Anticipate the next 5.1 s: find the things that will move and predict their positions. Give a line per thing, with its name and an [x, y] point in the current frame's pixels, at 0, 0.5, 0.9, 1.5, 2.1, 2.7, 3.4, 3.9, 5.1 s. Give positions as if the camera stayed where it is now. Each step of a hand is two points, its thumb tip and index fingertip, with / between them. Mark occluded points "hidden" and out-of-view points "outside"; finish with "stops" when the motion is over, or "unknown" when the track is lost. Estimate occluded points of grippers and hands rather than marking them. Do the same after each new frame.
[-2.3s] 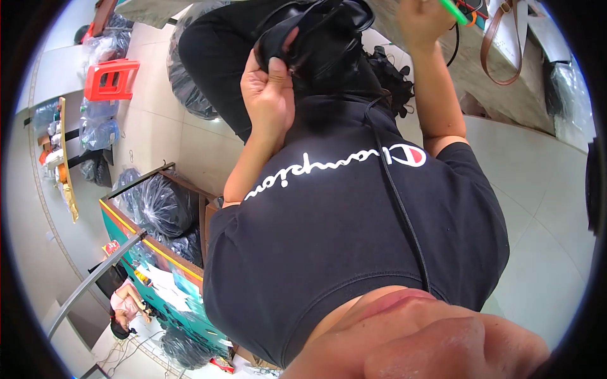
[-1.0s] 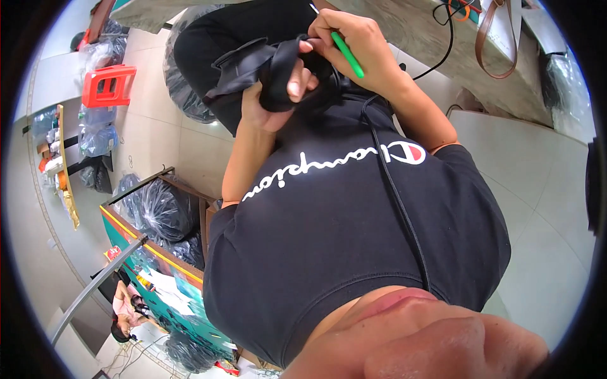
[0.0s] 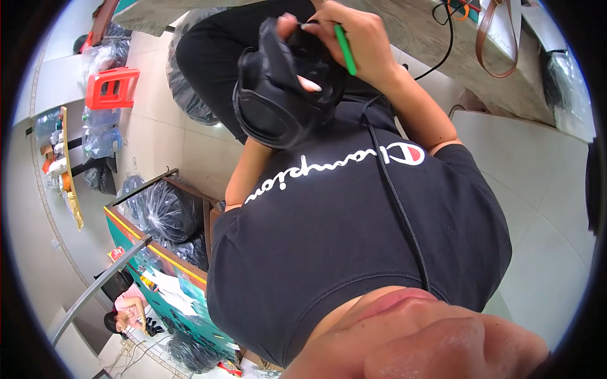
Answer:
green-handled pick tool: [341, 40] [481, 143] [367, 66] [378, 73] [410, 58] [359, 52] [383, 23] [340, 68] [357, 22]
bundle of black die-cut fabric pieces: [285, 85] [262, 68] [291, 92] [323, 46] [310, 54] [300, 52] [303, 53] [308, 66] [309, 65]
left hand: [317, 84]/[310, 51] [253, 50]/[255, 26] [319, 92]/[336, 70] [334, 85]/[320, 37] [281, 57]/[293, 42] [287, 64]/[297, 49] [281, 63]/[292, 48] [286, 56]/[301, 53] [283, 54]/[298, 47]
right hand: [318, 30]/[325, 22] [457, 69]/[488, 82] [334, 72]/[363, 56] [353, 59]/[344, 35] [396, 41]/[367, 39] [326, 58]/[323, 50] [352, 25]/[342, 21] [321, 54]/[301, 44] [322, 28]/[314, 33]

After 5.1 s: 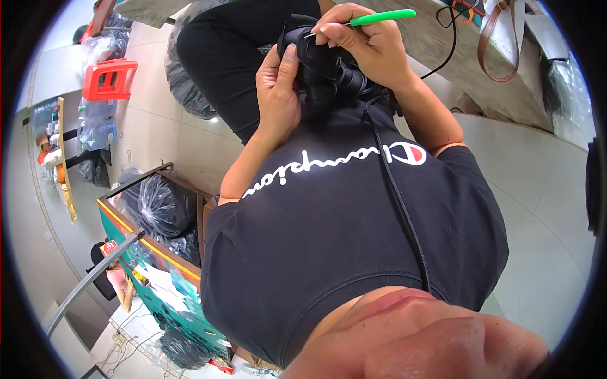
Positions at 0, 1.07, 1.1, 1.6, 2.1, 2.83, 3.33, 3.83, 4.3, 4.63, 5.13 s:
green-handled pick tool: [366, 19] [411, 12] [405, 16] [364, 29] [349, 83] [350, 47] [523, 46] [566, 69] [362, 28] [349, 55] [547, 106]
bundle of black die-cut fabric pieces: [315, 59] [288, 42] [291, 41] [284, 40] [288, 40] [291, 40] [293, 45] [305, 45] [310, 54] [313, 71] [266, 50]
left hand: [288, 47]/[303, 41] [277, 51]/[274, 36] [279, 51]/[276, 36] [292, 56]/[287, 41] [294, 58]/[293, 43] [300, 58]/[297, 47] [251, 56]/[258, 35] [256, 50]/[265, 36] [246, 58]/[293, 35] [278, 36]/[300, 35] [216, 52]/[232, 31]
right hand: [331, 22]/[322, 27] [379, 15]/[380, 20] [369, 18]/[368, 22] [325, 45]/[320, 42] [317, 66]/[313, 52] [316, 47]/[320, 45] [516, 10]/[509, 1] [513, 30]/[510, 15] [335, 26]/[330, 12] [327, 44]/[323, 35] [534, 76]/[530, 71]

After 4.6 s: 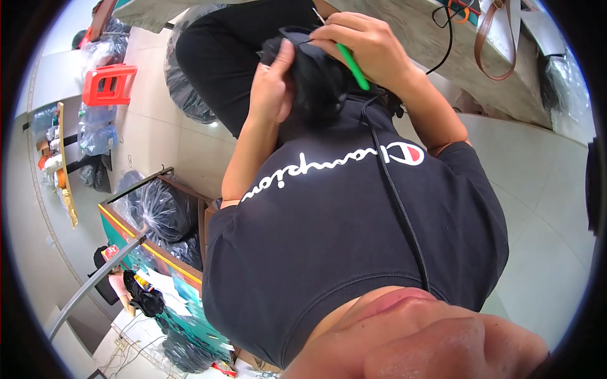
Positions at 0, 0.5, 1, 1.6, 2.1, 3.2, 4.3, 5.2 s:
green-handled pick tool: [346, 57] [545, 103] [434, 31] [411, 23] [385, 47] [476, 6] hidden [451, 16]
bundle of black die-cut fabric pieces: [311, 74] [264, 53] [307, 48] [316, 63] [305, 55] [324, 45] [313, 61] outside
left hand: [275, 40]/[297, 38] [214, 57]/[229, 36] [278, 55]/[278, 32] [309, 61]/[311, 49] [320, 71]/[315, 61] [303, 83]/[303, 49] [284, 55]/[314, 34] unknown
right hand: [324, 46]/[320, 38] [531, 73]/[527, 68] [399, 9]/[396, 14] [381, 15]/[380, 13] [349, 57]/[351, 49] outside [500, 27]/[503, 27] [431, 10]/[423, 13]

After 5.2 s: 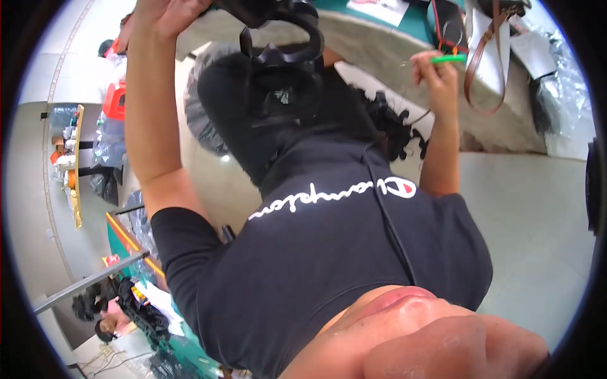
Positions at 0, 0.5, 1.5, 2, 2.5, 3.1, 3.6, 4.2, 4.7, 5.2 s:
green-handled pick tool: [440, 60] [422, 64] [384, 14] [399, 13] [399, 17] [395, 17] [395, 19] [381, 14] [351, 76] [347, 92]
bundle of black die-cut fabric pieces: hidden hidden hidden hidden [269, 118] [260, 127] [209, 113] [105, 112] [269, 128] [278, 131]
right hand: [422, 56]/[415, 59] [406, 61]/[401, 66] outside outside [390, 4]/[393, 2] [386, 4]/[390, 2] [384, 6]/[387, 3] [369, 5]/outside [331, 64]/[326, 74] [328, 91]/[333, 94]

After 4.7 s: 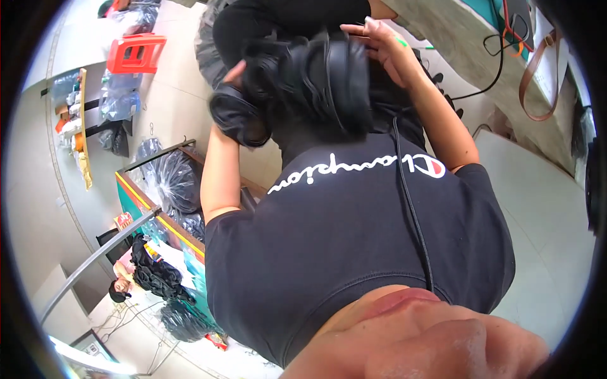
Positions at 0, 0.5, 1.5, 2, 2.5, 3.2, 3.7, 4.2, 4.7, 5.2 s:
green-handled pick tool: [399, 41] [392, 57] [421, 58] [416, 54] [525, 54] [506, 56] [409, 44] [501, 49] [445, 46] [393, 55]
bundle of black die-cut fabric pieces: [294, 87] [304, 91] [344, 40] [352, 46] [345, 74] [333, 70] [363, 76] [341, 57] [311, 39] [329, 48]
left hand: [235, 67]/[254, 57] [215, 120]/[257, 114] [341, 63]/[341, 35] [357, 76]/[354, 45] [292, 108]/[314, 66] [297, 64]/[305, 53] [341, 64]/[347, 63] [270, 44]/[277, 39] [279, 46]/[272, 34] [317, 68]/[305, 50]
right hand: [376, 23]/[368, 32] [370, 52]/[374, 56] [394, 56]/[381, 48] [386, 61]/[384, 57] [517, 27]/[514, 25] [492, 49]/[488, 49] [381, 47]/[376, 46] [448, 21]/[448, 21] [430, 42]/[429, 42] [361, 62]/[359, 57]

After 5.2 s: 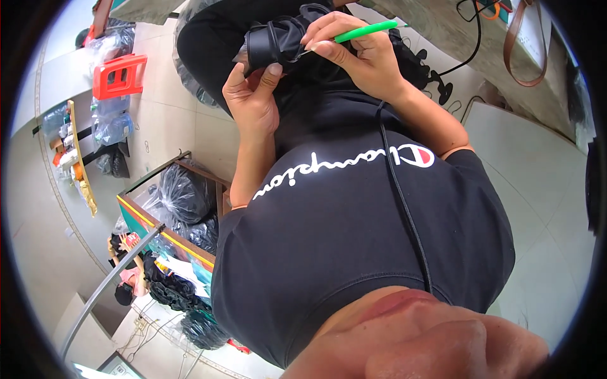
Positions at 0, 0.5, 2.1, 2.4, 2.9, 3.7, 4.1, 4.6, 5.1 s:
green-handled pick tool: [349, 35] hidden [350, 49] [350, 58] [358, 73] [372, 54] [350, 67] [372, 30] [377, 32]
bundle of black die-cut fabric pieces: [285, 43] [303, 39] [301, 80] [302, 75] [319, 73] [301, 61] [296, 59] [313, 59] [321, 66]
left hand: [277, 65]/[260, 49] [258, 86]/[261, 65] [273, 92]/[327, 74] [253, 55]/[324, 49] [293, 53]/[317, 72] [302, 48]/[296, 38] [297, 47]/[290, 38] [287, 47]/[296, 50] [303, 47]/[308, 50]
right hand: [316, 49]/[313, 45] outside [328, 39]/[314, 28] [330, 51]/[318, 38] [338, 56]/[331, 48] [337, 44]/[334, 39] [322, 51]/[324, 43] [343, 27]/[335, 25] [348, 34]/[341, 32]

